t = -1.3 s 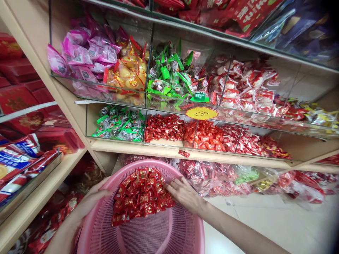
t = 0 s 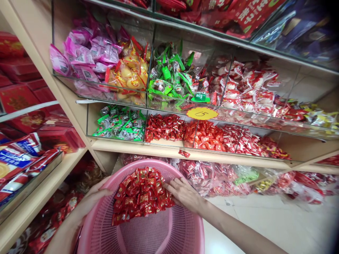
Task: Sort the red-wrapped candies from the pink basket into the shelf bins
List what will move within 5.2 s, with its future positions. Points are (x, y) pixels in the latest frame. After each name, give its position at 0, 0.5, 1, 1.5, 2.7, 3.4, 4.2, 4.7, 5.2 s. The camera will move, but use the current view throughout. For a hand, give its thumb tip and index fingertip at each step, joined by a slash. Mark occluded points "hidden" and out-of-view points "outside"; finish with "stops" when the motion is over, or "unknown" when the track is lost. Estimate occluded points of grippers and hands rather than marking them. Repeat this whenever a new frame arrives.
red-wrapped candy: hidden hidden hidden (154, 134) (164, 196) (164, 186) hidden hidden hidden
right hand: (173, 194)/(163, 184) (168, 194)/(161, 177) (155, 136)/(157, 133) (155, 137)/(154, 135) (166, 206)/(161, 203) (166, 194)/(164, 194) (162, 205)/(164, 199) (166, 136)/(166, 134) (161, 130)/(157, 128)

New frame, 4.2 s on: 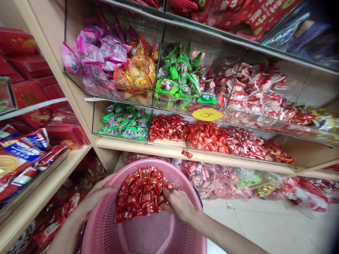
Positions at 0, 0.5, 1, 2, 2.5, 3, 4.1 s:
pink plastic basket: (145, 217) (146, 210) (146, 210) (144, 216) (144, 216) (144, 217) (146, 212)
red-wrapped candy: hidden hidden hidden (185, 181) (176, 186) (176, 182) hidden
right hand: (164, 204)/(166, 199) (170, 136)/(170, 134) (164, 129)/(161, 127) (180, 187)/(182, 182) (178, 193)/(176, 184) (178, 188)/(172, 181) (154, 138)/(155, 133)

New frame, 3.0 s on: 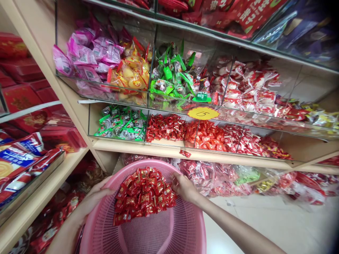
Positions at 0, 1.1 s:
right hand: (177, 187)/(171, 181) (151, 138)/(152, 134)

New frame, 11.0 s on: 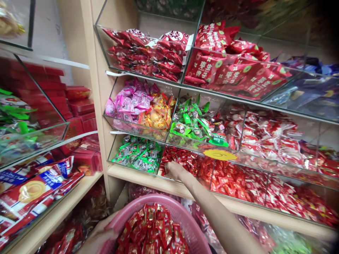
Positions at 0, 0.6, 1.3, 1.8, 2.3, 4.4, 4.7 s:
pink plastic basket: (154, 236) outside outside outside outside outside outside
red-wrapped candy: hidden (184, 190) (170, 238) hidden hidden hidden hidden
left hand: (118, 231)/(121, 216) (121, 232)/(125, 209) (122, 233)/(127, 209) (122, 233)/(127, 208) (121, 233)/(124, 211) stops
right hand: (169, 176)/(167, 175) (186, 195)/(186, 194) (172, 249)/(170, 252) outside (167, 253)/outside unknown

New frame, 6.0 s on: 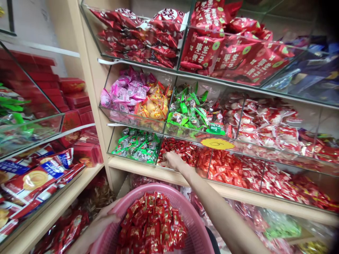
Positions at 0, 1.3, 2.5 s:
pink plastic basket: (152, 231) outside outside
red-wrapped candy: (164, 158) (187, 217) (182, 218)
left hand: (117, 216)/(123, 202) (122, 217)/(126, 198) (123, 217)/(126, 196)
right hand: (161, 164)/(164, 163) (183, 217)/(189, 223) (185, 218)/(184, 218)

